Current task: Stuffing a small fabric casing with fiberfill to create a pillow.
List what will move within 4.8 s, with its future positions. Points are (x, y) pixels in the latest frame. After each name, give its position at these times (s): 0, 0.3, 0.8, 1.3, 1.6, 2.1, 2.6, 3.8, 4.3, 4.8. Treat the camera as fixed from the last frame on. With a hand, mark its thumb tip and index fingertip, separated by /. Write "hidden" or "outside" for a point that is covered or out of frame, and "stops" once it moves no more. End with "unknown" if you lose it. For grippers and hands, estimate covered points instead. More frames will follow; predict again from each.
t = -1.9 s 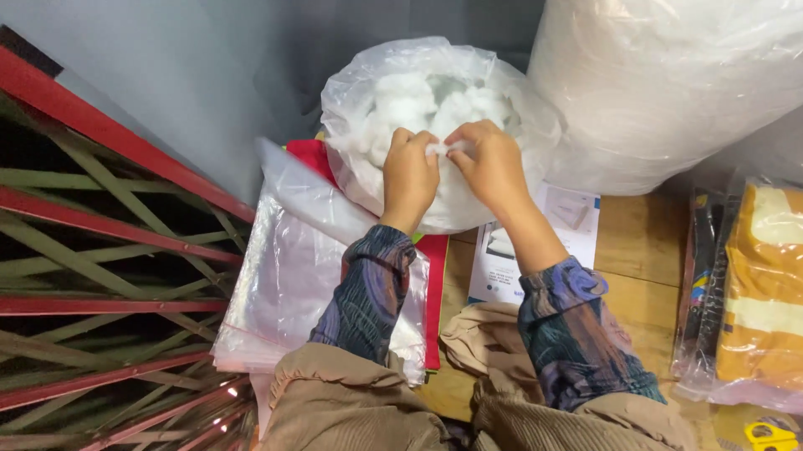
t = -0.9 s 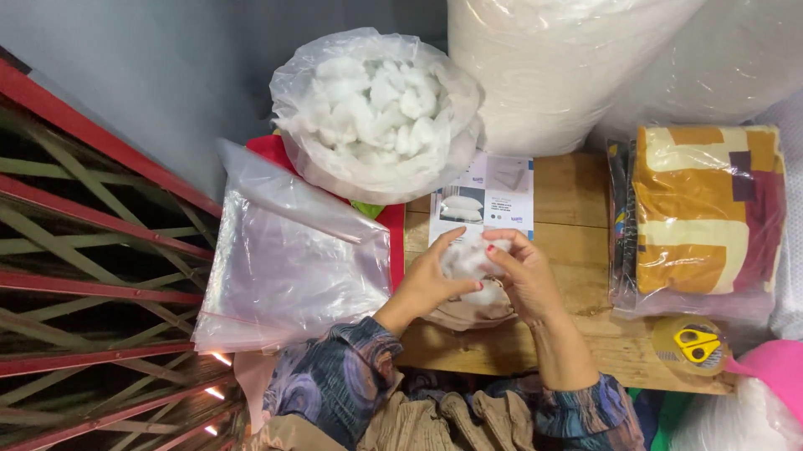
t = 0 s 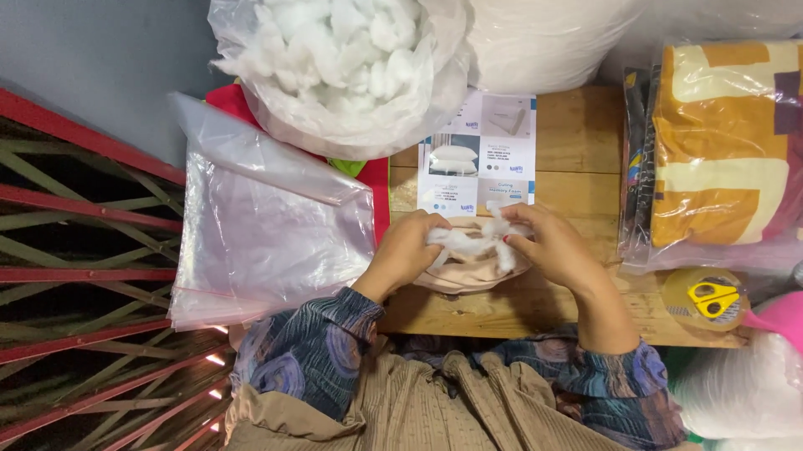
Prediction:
white fiberfill clump: (474, 243) (464, 249) (459, 247) (454, 242) (461, 245) (461, 258) (452, 243) (464, 249) (457, 256) (464, 249)
left hand: (436, 250)/(446, 231) (432, 267)/(443, 233) (430, 253)/(447, 228) (425, 246)/(438, 220) (426, 245)/(441, 215) (444, 264)/(452, 244) (428, 234)/(426, 219) (436, 247)/(438, 226) (435, 258)/(444, 243) (438, 262)/(437, 249)
right hand: (513, 242)/(502, 215) (500, 266)/(479, 238) (493, 260)/(482, 240) (485, 244)/(483, 233) (506, 245)/(497, 232) (482, 264)/(466, 245) (493, 249)/(484, 232) (496, 259)/(485, 230) (471, 263)/(465, 248) (492, 253)/(487, 229)

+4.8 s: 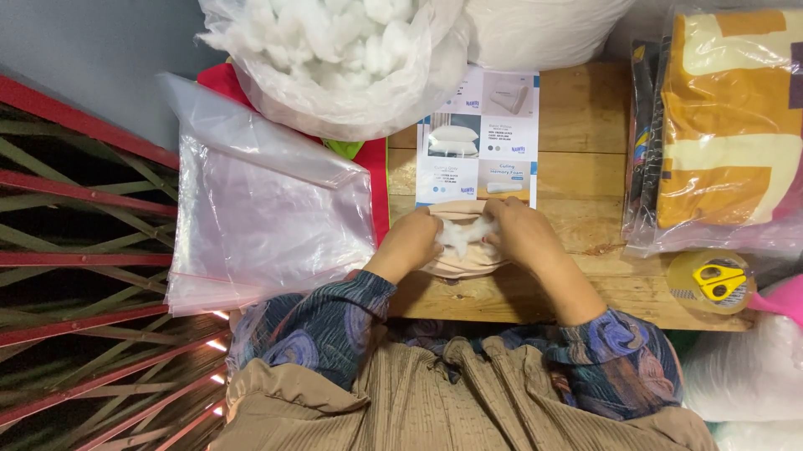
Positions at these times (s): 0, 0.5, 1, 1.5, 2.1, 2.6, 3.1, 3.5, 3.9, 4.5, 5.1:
beige fabric casing: (462, 248) (462, 250) (469, 247) (459, 247) (462, 247) (463, 247) (440, 242) stops
white fiberfill clump: (463, 234) (462, 238) (472, 238) (457, 238) (468, 248) (470, 239) (446, 235) stops
white fiberfill clump: hidden hidden hidden hidden hidden hidden hidden outside (302, 22) (368, 79) (439, 182)
left hand: (437, 248)/(436, 234) (432, 245)/(438, 231) (440, 248)/(445, 229) (440, 235)/(439, 225) (449, 253)/(455, 236) (456, 248)/(452, 231) (408, 171)/(406, 160) (325, 51)/outside (317, 53)/(309, 41) (382, 122)/(351, 86) (423, 188)/(420, 150)
right hand: (492, 238)/(487, 214) (493, 244)/(497, 234) (515, 223)/(516, 207) (483, 240)/(479, 229) (488, 258)/(474, 236) (484, 250)/(478, 227) (453, 188)/(452, 166) (337, 47)/outside (364, 28)/(362, 13) (419, 57)/(419, 48) (478, 171)/(472, 170)

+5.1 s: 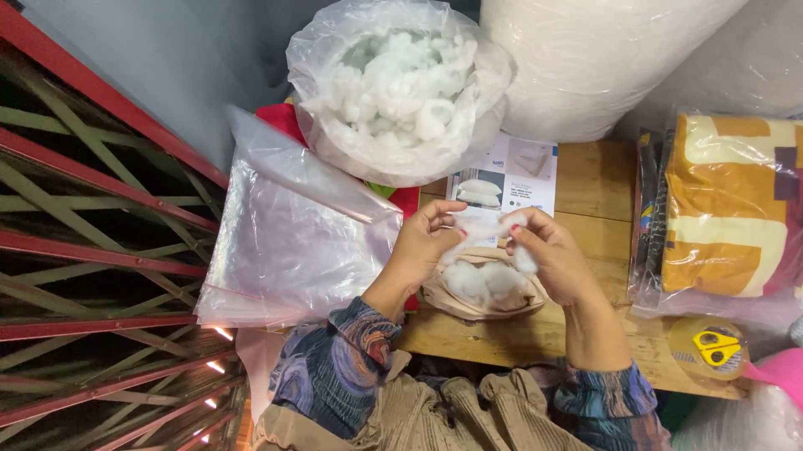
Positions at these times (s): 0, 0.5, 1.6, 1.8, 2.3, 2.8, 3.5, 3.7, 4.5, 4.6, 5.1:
white fiberfill clump: (487, 236) (498, 275) (486, 281) (489, 280) (490, 288) (491, 283) (485, 280) stops
white fiberfill clump: hidden hidden hidden hidden hidden hidden hidden (431, 119) (457, 94) (472, 122) (464, 197)
left hand: (460, 237)/(461, 203) (475, 275)/(480, 266) (460, 282)/(464, 271) (459, 278)/(461, 261) (470, 296)/(477, 290) (471, 285)/(480, 266) (464, 228)/(468, 215) (420, 151)/(408, 117) (407, 134)/(400, 98) (430, 173)/(414, 137) (454, 205)/(434, 185)
right hand: (512, 228)/(506, 226) (526, 273)/(516, 262) (511, 279)/(508, 274) (517, 284)/(505, 267) (501, 297)/(495, 287) (514, 283)/(512, 274) (503, 255)/(503, 242) (458, 173)/(465, 136) (483, 110)/(484, 96) (493, 137)/(493, 124) (479, 258)/(472, 245)

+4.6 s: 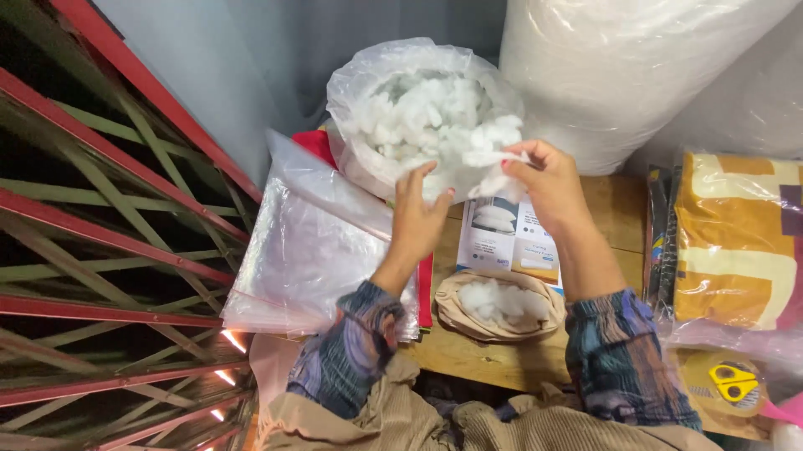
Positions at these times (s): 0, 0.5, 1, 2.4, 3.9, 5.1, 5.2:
white fiberfill clump: (489, 153) (479, 220) (473, 234) (462, 226) (489, 278) (480, 276) (479, 277)
left hand: (452, 195)/(438, 163) (469, 227)/(450, 209) (455, 231)/(435, 203) (441, 222)/(442, 215) (462, 283)/(480, 280) (469, 302)/(468, 304) (466, 303)/(465, 304)
right hand: (508, 166)/(508, 155) (492, 277)/(486, 265) (520, 249)/(516, 231) (493, 245)/(491, 231) (536, 289)/(523, 277) (506, 302)/(502, 304) (507, 305)/(504, 307)

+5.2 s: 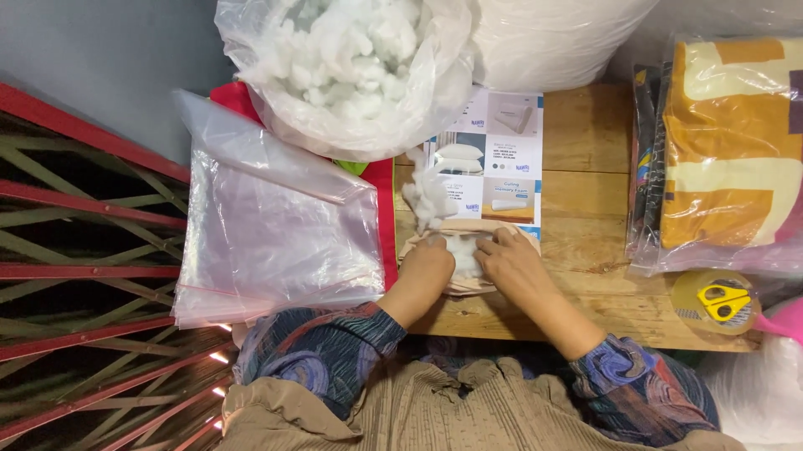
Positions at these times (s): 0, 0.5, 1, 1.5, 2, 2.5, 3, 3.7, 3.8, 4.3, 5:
white fiberfill clump: (449, 232) (458, 237) (431, 198) (431, 198) (431, 198) (429, 194) (434, 203) (472, 214) (472, 221) (448, 206) (446, 205)
left hand: (439, 260)/(439, 260) (450, 263)/(451, 233) (462, 266)/(461, 256) (446, 257)/(445, 254) (424, 245)/(426, 240) (413, 220)/(412, 211) (430, 217)/(433, 174) (441, 231)/(458, 196) (443, 234)/(457, 207) (439, 231)/(451, 217) (440, 235)/(454, 217)
right hand: (483, 257)/(480, 260) (521, 258)/(514, 245) (482, 255)/(487, 232) (490, 253)/(484, 253) (486, 259)/(478, 234) (471, 243)/(463, 227) (444, 203)/(436, 195) (525, 227)/(522, 194) (520, 231)/(515, 205) (505, 265)/(487, 244) (491, 264)/(475, 239)

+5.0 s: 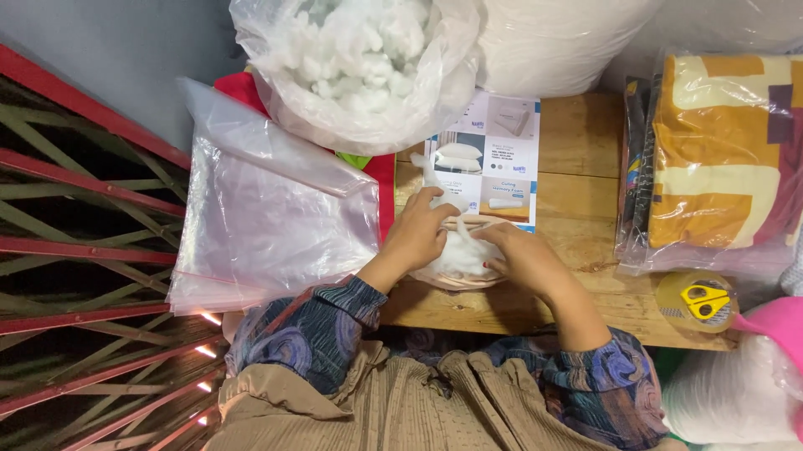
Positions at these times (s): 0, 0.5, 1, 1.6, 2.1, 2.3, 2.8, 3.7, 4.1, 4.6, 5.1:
white fiberfill clump: (448, 203) (439, 198) (446, 200) (444, 196) (448, 193) (452, 196) (469, 205) (442, 206) (447, 202) (475, 211) (470, 248)
left hand: (441, 232)/(456, 216) (416, 220)/(424, 204) (435, 228)/(442, 212) (427, 207)/(436, 201) (429, 191)/(436, 181) (431, 195)/(438, 189) (443, 212)/(442, 200) (419, 213)/(426, 204) (422, 211)/(436, 188) (449, 215)/(453, 187) (447, 246)/(451, 233)
right hand: (490, 263)/(475, 237) (474, 270)/(458, 228) (510, 263)/(498, 215) (479, 261)/(471, 251) (475, 238)/(488, 183) (459, 237)/(469, 181) (493, 222)/(493, 198) (490, 247)/(488, 234) (500, 227)/(500, 213) (495, 230)/(491, 197) (489, 245)/(494, 242)

